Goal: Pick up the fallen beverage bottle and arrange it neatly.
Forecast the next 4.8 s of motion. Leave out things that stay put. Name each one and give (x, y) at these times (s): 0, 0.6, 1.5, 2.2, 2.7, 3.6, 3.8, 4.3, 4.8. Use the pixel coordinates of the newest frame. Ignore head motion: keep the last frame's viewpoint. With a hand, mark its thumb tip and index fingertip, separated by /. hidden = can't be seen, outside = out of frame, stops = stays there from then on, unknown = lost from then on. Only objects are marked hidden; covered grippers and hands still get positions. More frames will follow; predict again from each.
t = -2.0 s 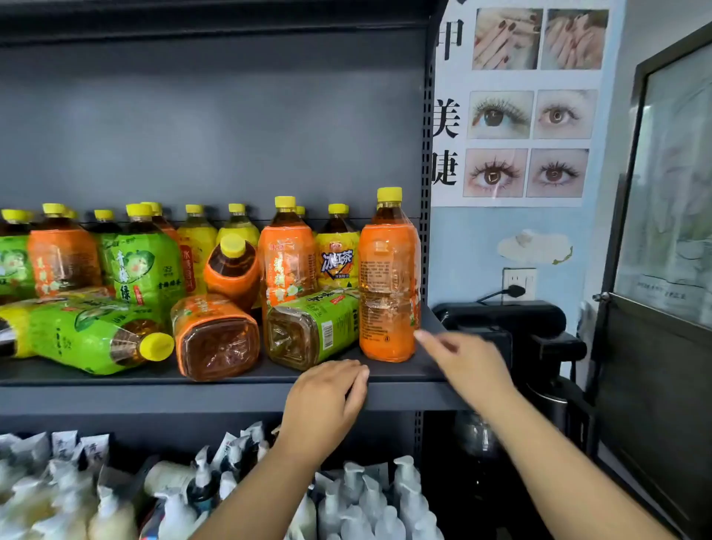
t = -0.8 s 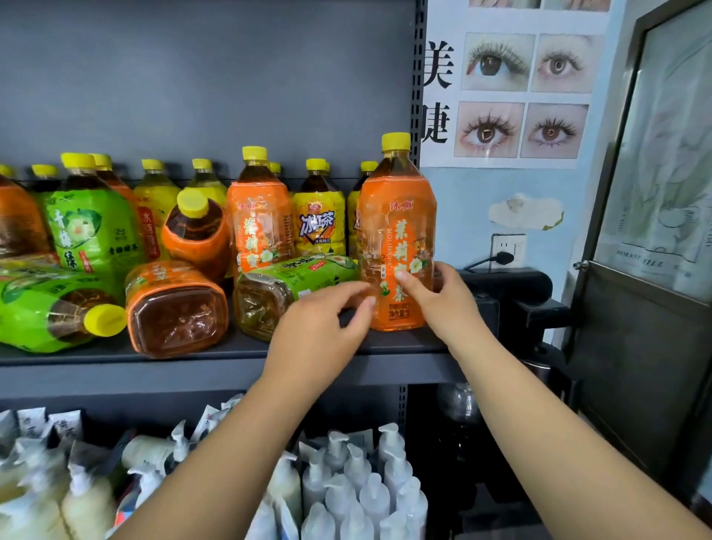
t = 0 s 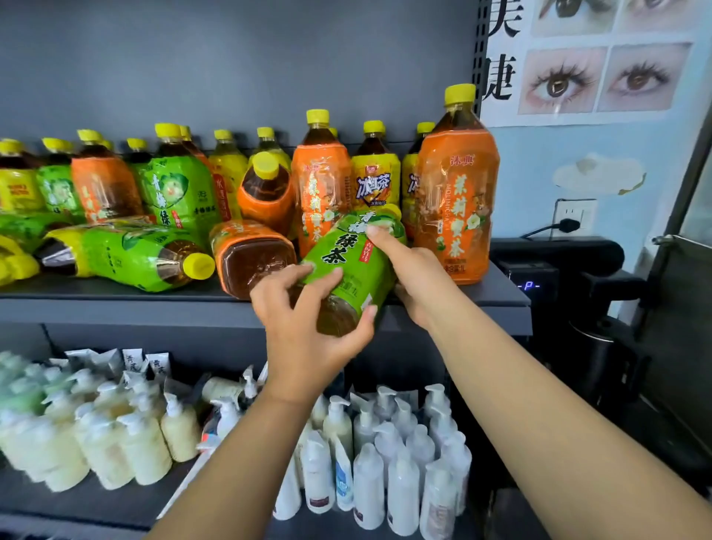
green plum tea bottle: (350, 265) (362, 210) (363, 206) (372, 197) stops
orange jasmine tea bottle: (267, 198) (267, 198) (267, 198) (269, 199) (274, 194) (273, 190) (275, 191) (269, 189) (247, 173)
left hand: (369, 295)/(337, 266) (369, 258)/(332, 207) (338, 252)/(337, 241) (247, 201)/(245, 184) (269, 209)/(274, 162) (267, 174)/(257, 149) (264, 158)/(258, 156) (246, 152)/(250, 161) (192, 239)/(196, 253)
right hand: (355, 220)/(375, 247) (351, 192)/(387, 141) (358, 171)/(382, 132) (266, 198)/(301, 198) (270, 169)/(294, 165) (235, 124)/(251, 138) (235, 120)/(260, 142) (256, 124)/(282, 131) (223, 228)/(249, 237)

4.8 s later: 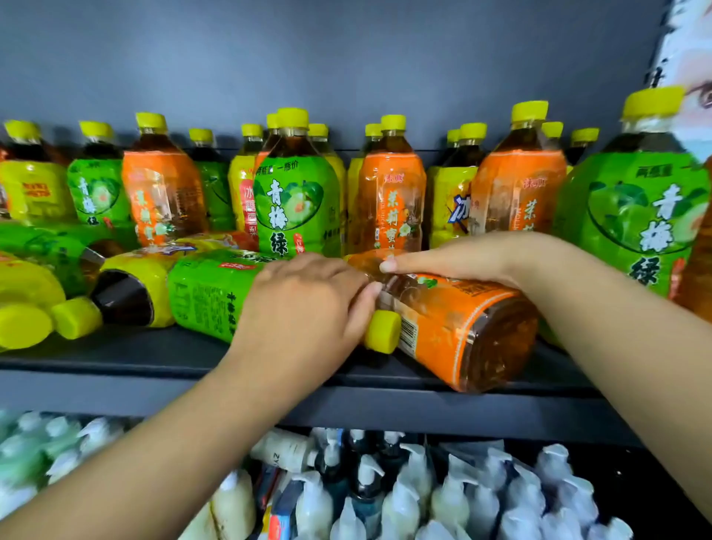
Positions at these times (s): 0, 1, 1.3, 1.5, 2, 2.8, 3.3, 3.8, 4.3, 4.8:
orange jasmine tea bottle: (451, 317) (509, 347) (560, 259) (527, 219) (472, 240) (475, 215) stops
green plum tea bottle: (297, 200) (297, 200) (297, 200) (297, 200) (297, 200) (297, 200) (315, 199) (300, 217) stops
green plum tea bottle: (234, 295) (234, 295) (234, 295) (234, 295) (234, 295) (234, 295) (265, 307) (240, 292) (241, 241) (290, 243)
left hand: (369, 288)/(351, 303) (488, 198)/(450, 254) (585, 106)/(503, 137) (623, 117)/(542, 47) (469, 152)/(449, 125) (260, 237)/(258, 237) (284, 325)/(303, 247) (250, 319)/(275, 227) (241, 207)/(273, 233) (279, 225)/(279, 199)
right hand: (379, 264)/(387, 271) (495, 312)/(493, 259) (518, 272)/(587, 150) (478, 236)/(552, 150) (451, 238)/(507, 194) (293, 200)/(338, 167) (294, 209)/(328, 180) (340, 288)/(349, 263) (235, 91)/(252, 123) (255, 92)/(296, 131)

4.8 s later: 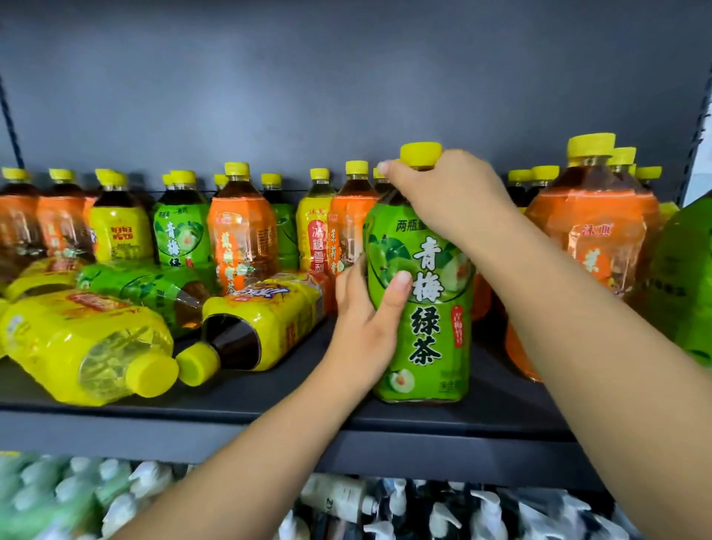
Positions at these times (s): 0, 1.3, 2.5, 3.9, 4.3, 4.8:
green plum tea bottle: (421, 289) (262, 273) stops
iced black tea bottle: (261, 317) (246, 322) (248, 272) (226, 253) stops
yellow pear drink bottle: (83, 343) (82, 340) (17, 349) (17, 349) (34, 349) (26, 281)
left hand: (408, 272)/(380, 242) (123, 332)/(154, 320) (236, 281)/(257, 191) (76, 259)/(142, 259) (84, 377)/(119, 300) (63, 291)/(165, 248)
right hand: (378, 149)/(406, 181) (159, 410)/(198, 340) (199, 176)/(194, 167) (149, 326)/(178, 312) (138, 361)/(160, 353) (127, 153)/(179, 192)

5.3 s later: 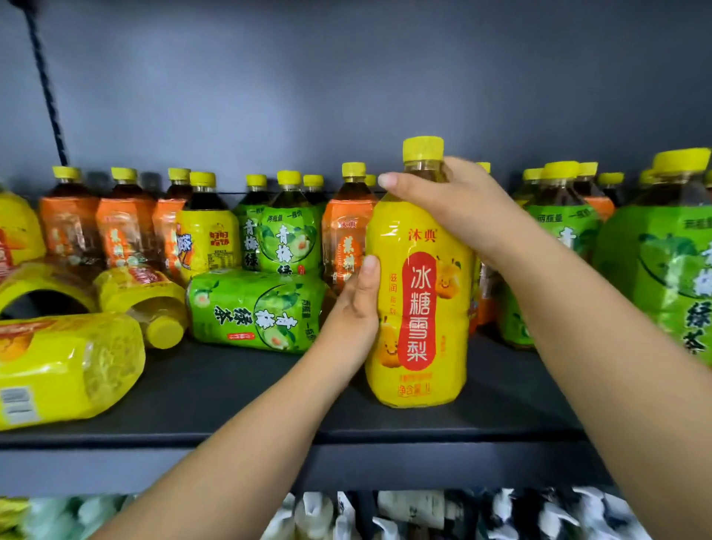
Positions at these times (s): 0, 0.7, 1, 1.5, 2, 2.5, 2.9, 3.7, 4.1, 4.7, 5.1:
yellow pear drink bottle: (419, 289) (472, 277) (470, 279) (394, 279) (316, 269) (274, 255) (274, 255) hidden hidden hidden hidden
green plum tea bottle: (258, 312) (256, 309) (248, 314) (227, 284) (233, 291) (235, 283) (246, 284) (253, 279) stops
yellow pear drink bottle: (56, 367) (56, 367) (56, 367) (56, 367) (56, 367) (56, 367) (56, 367) (9, 370) (30, 383) (87, 377) (87, 377)
left hand: (379, 243)/(394, 252) (363, 337)/(354, 291) (350, 354)/(335, 317) (239, 156)/(244, 179) (259, 287)/(196, 217) (203, 271)/(193, 261) (209, 300)/(211, 267) outside outside outside (27, 290)/(115, 258)
right hand: (375, 173)/(403, 193) (447, 167)/(468, 170) (463, 209)/(502, 178) (388, 230)/(442, 204) (312, 234)/(362, 208) (231, 280)/(283, 229) (249, 274)/(305, 222) outside/(53, 307) (17, 448)/(74, 321) outside/(66, 282) (100, 300)/(180, 309)

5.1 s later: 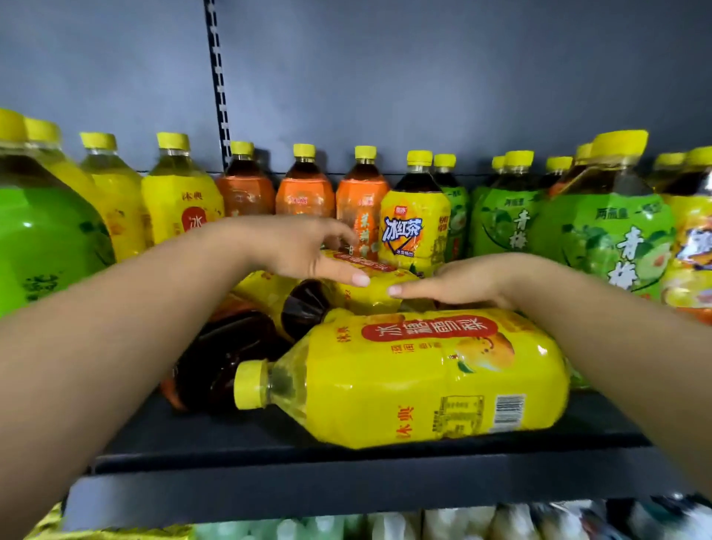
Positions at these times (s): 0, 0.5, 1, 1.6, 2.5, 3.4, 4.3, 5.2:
yellow pear drink bottle: (367, 282) (374, 261) (355, 235) (344, 234) (325, 239) stops
iced black tea bottle: (284, 298) (284, 298) (284, 298) (284, 298) (285, 296) (296, 250) (277, 249) (266, 260)
left hand: (376, 280)/(367, 244) (378, 262)/(377, 229) (360, 244)/(361, 199) (346, 209)/(324, 178) (274, 274)/(270, 258) (302, 242)/(266, 179) (241, 277)/(231, 235) (84, 317)/outside
right hand: (380, 290)/(408, 298) (404, 239)/(417, 250) (360, 169)/(386, 169) (330, 155)/(340, 154) (274, 259)/(332, 275) (267, 157)/(283, 161) (248, 148)/(269, 112) (94, 304)/(169, 293)

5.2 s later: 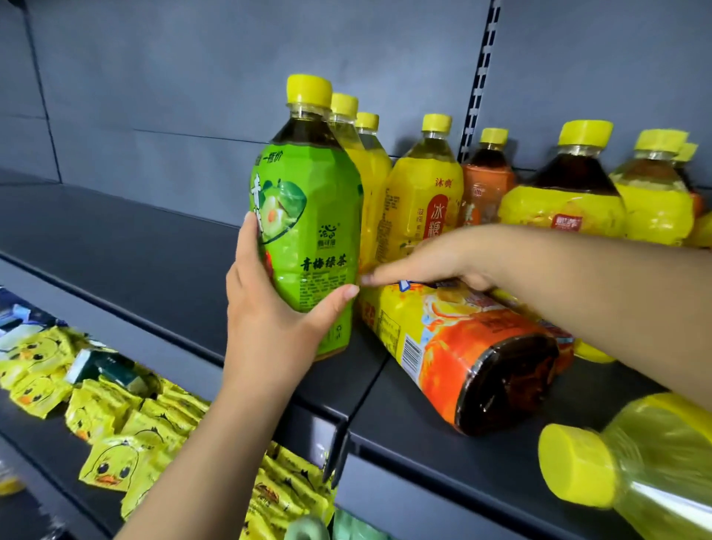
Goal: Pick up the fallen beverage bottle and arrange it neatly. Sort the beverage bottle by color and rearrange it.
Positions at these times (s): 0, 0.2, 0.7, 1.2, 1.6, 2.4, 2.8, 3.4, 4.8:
yellow pear drink bottle: (667, 468) (667, 468) (667, 468) (667, 468) (667, 468) outside outside (701, 311) hidden
iced black tea bottle: (456, 345) (462, 342) (444, 260) (470, 273) (474, 269) (453, 258) stops
left hand: (366, 290)/(256, 206) (355, 288)/(250, 208) (352, 280)/(244, 207) (520, 333)/(399, 182) (504, 324)/(441, 218) outside/(625, 396) outside outside/(650, 222) unknown
right hand: (352, 275)/(393, 278) (365, 274)/(404, 249) (390, 213)/(466, 109) (432, 212)/(500, 83) (482, 206)/(542, 93) outside/(662, 372) outside outside unknown

